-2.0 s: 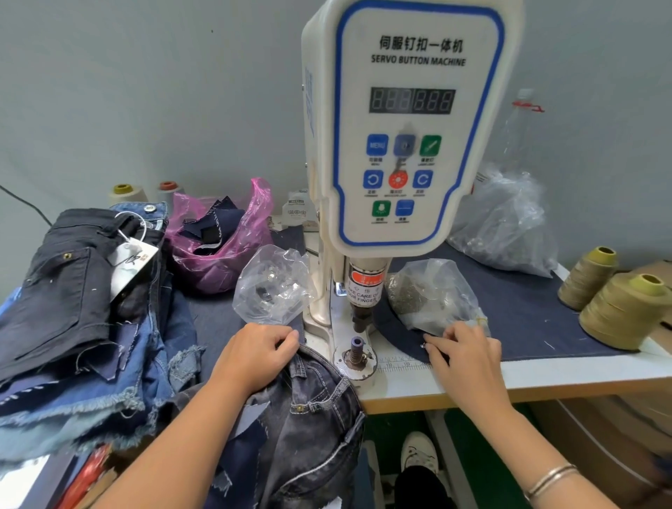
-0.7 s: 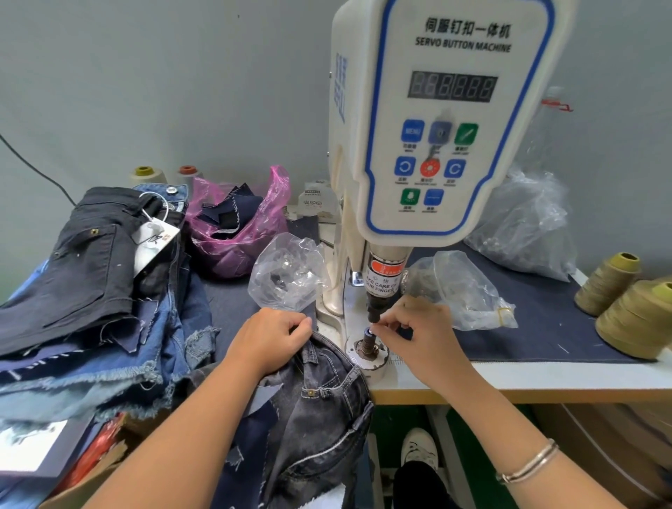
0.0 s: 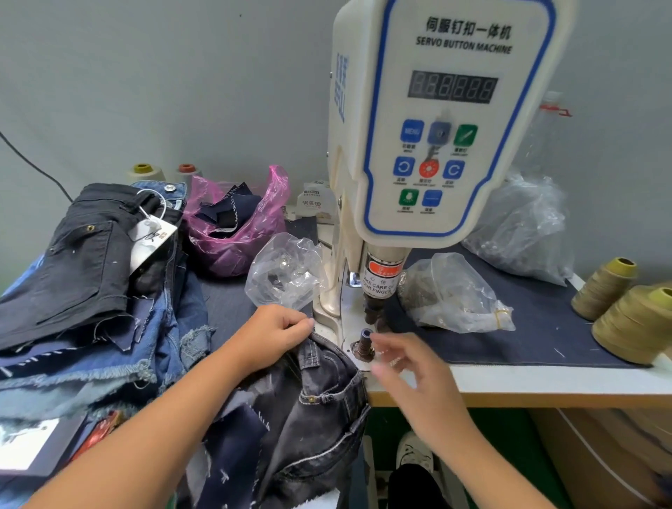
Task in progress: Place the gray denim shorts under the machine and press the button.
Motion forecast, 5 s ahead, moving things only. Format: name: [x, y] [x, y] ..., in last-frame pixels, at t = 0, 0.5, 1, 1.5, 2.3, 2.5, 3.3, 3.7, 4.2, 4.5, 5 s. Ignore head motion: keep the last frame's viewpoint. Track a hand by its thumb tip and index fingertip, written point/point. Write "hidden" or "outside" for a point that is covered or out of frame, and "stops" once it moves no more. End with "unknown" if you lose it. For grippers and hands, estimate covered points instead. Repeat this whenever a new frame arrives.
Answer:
gray denim shorts: [289, 425] [329, 443] [354, 429] [351, 421] [362, 407] [366, 407] [368, 410] stops
left hand: [315, 321]/[283, 336] [357, 378]/[350, 370] [336, 370]/[350, 345] [343, 351]/[353, 336] [359, 314]/[360, 320] [357, 322]/[363, 323] [358, 323]/[366, 324] [355, 321]/[367, 320] [351, 324]/[362, 316] stops
right hand: [367, 362]/[366, 336] [389, 387]/[365, 374] [385, 339]/[368, 325] [382, 319]/[367, 328] [394, 334]/[376, 315] [395, 335]/[379, 316] [397, 332]/[383, 315] stops

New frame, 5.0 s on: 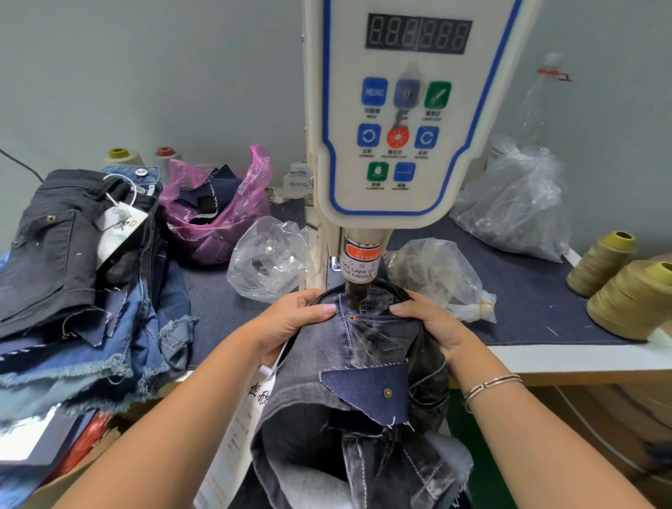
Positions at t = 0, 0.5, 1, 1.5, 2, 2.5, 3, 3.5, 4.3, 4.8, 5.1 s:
gray denim shorts: [355, 399] [350, 399] [339, 422] [236, 398] [256, 397] [265, 396] [265, 399] [265, 399] [263, 404] stops
small brass rivet cap: hidden hidden hidden hidden hidden hidden hidden [407, 287] [352, 311] [354, 309] hidden
left hand: [336, 309]/[347, 298] [337, 320]/[347, 302] [353, 328]/[353, 324] [242, 300]/[258, 288] [258, 315]/[267, 301] stops
right hand: [388, 312]/[371, 299] [392, 290]/[369, 299] [355, 317]/[340, 325] [461, 271]/[460, 274] [428, 269]/[424, 272] [426, 273]/[416, 272] [425, 271]/[421, 276] [402, 285]/[405, 290] [353, 314]/[347, 318] [360, 310]/[346, 316] [364, 305]/[350, 314]

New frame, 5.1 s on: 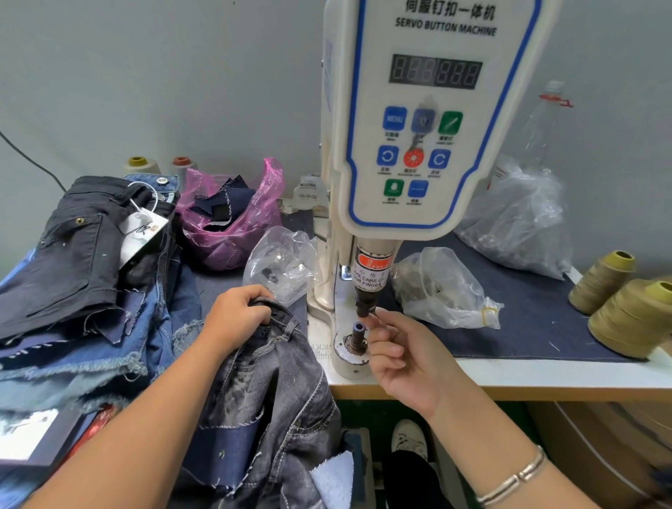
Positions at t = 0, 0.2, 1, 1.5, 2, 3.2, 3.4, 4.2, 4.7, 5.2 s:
gray denim shorts: [268, 409] [266, 411] [277, 413] [277, 406] [277, 406] [268, 411] [271, 412] [268, 415] [236, 428] [243, 407]
left hand: [264, 318]/[279, 306] [264, 317]/[277, 295] [272, 310]/[276, 312] [269, 314]/[276, 311] [270, 314]/[276, 312] [269, 311]/[282, 300] [270, 311]/[282, 301] [269, 309]/[285, 298] [244, 331]/[299, 310] [227, 285]/[267, 268]
right hand: [372, 314]/[359, 322] [373, 323]/[358, 322] [282, 283]/[279, 278] [279, 270]/[272, 270] [281, 268]/[277, 261] [362, 321]/[359, 322] [362, 320]/[361, 320] [375, 336]/[366, 329] [298, 433]/[291, 355] [342, 430]/[344, 423]

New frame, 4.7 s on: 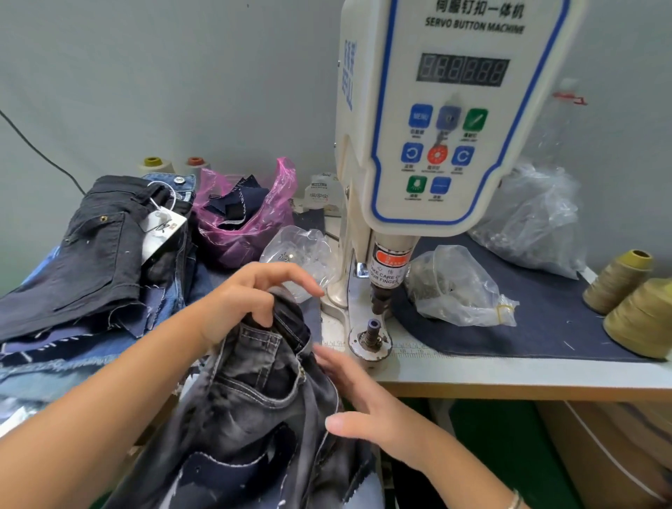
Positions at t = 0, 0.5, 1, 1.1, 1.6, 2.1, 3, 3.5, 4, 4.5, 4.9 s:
gray denim shorts: [257, 420] [264, 400] [277, 402] [309, 409] [325, 427] [362, 411] [383, 408] stops
left hand: [265, 325]/[318, 305] [247, 281]/[287, 264] [239, 284]/[267, 260] [246, 292]/[273, 282] [355, 374]/[354, 365] [359, 326]/[364, 320] [371, 311]/[378, 308] [369, 312]/[373, 310] [366, 313]/[371, 311] stops
right hand: [317, 427]/[307, 351] [360, 424]/[361, 418] [357, 409]/[337, 389] [359, 383]/[344, 355] [364, 395]/[361, 382] [395, 331]/[382, 331] [393, 352]/[391, 286] [394, 343]/[389, 301] stops

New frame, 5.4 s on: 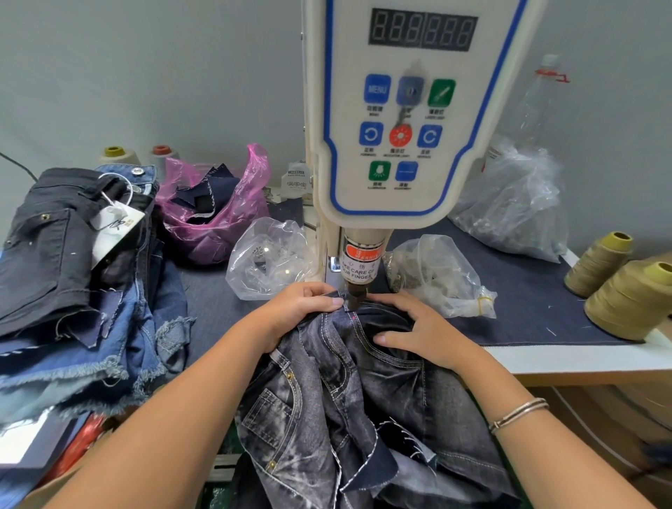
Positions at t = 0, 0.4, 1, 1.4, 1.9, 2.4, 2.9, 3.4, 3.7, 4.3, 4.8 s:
gray denim shorts: [362, 404] [362, 405] [358, 405] [334, 412] [315, 435] [260, 417] [272, 419] stops
small brass rivet cap: hidden [352, 318] [350, 319] [341, 353] hidden hidden hidden hidden hidden hidden hidden
small brass rivet cap: hidden hidden hidden hidden hidden hidden hidden hidden hidden [374, 320] [352, 312]
left hand: [342, 308]/[345, 305] [344, 309]/[345, 305] [343, 307]/[345, 304] [330, 329]/[331, 327] [352, 346]/[335, 352] [273, 314]/[255, 317] [275, 307]/[262, 315] [273, 306]/[253, 318] stops
right hand: [371, 337]/[366, 295] [371, 338]/[365, 296] [372, 331]/[368, 292] [365, 336]/[357, 320] [329, 370]/[348, 304] [438, 275]/[431, 278] [436, 275]/[425, 273] [433, 275]/[426, 277] [418, 270]/[420, 277] [374, 320]/[380, 336] [348, 315]/[351, 323]

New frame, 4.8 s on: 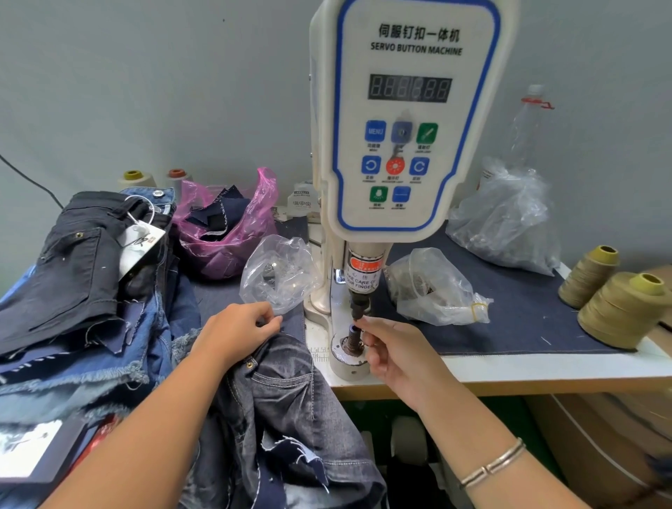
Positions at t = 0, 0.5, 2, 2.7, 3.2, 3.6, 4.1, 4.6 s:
gray denim shorts: [284, 428] [284, 427] [284, 415] [288, 415] [288, 415] [289, 415] [289, 415] [289, 426]
left hand: [279, 317]/[264, 329] [279, 317]/[265, 330] [277, 314]/[278, 309] stops
right hand: [352, 324]/[355, 332] [353, 322]/[348, 328] [282, 281]/[276, 279] [274, 288]/[267, 289] [270, 292]/[266, 296] [271, 286]/[272, 292] [271, 280]/[275, 288] [273, 284]/[271, 283]

